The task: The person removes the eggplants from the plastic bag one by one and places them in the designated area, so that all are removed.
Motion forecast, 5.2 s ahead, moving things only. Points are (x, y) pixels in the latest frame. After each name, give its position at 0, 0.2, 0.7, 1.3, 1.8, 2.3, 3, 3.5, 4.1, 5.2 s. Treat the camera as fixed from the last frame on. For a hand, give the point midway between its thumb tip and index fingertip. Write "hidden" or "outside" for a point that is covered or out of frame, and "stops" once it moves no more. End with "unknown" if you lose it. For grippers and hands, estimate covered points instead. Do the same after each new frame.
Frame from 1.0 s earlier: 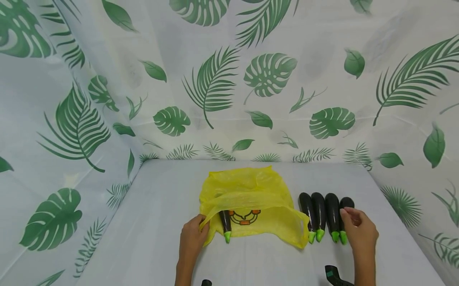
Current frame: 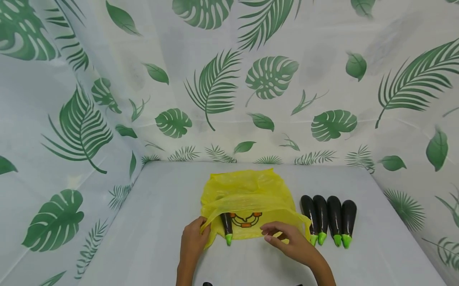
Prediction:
dark purple eggplant with green stem: (227, 222) (227, 222) (227, 222) (227, 222) (227, 222) (226, 220) (231, 218) (237, 220) (246, 223) (265, 230)
right hand: (270, 231) (262, 239) (252, 235) (245, 226) (240, 221) (235, 225) (239, 220) (248, 221) (257, 227) (281, 237)

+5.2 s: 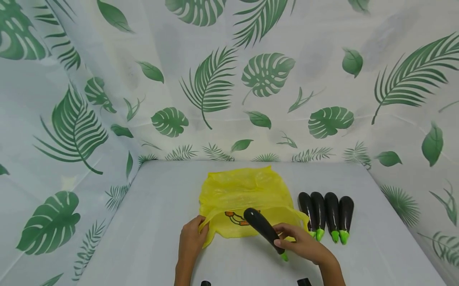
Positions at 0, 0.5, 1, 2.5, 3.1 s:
dark purple eggplant with green stem: (263, 228) (308, 209) (358, 206) (361, 215) (356, 217)
right hand: (279, 234) (320, 219) (362, 217) (368, 226) (365, 226)

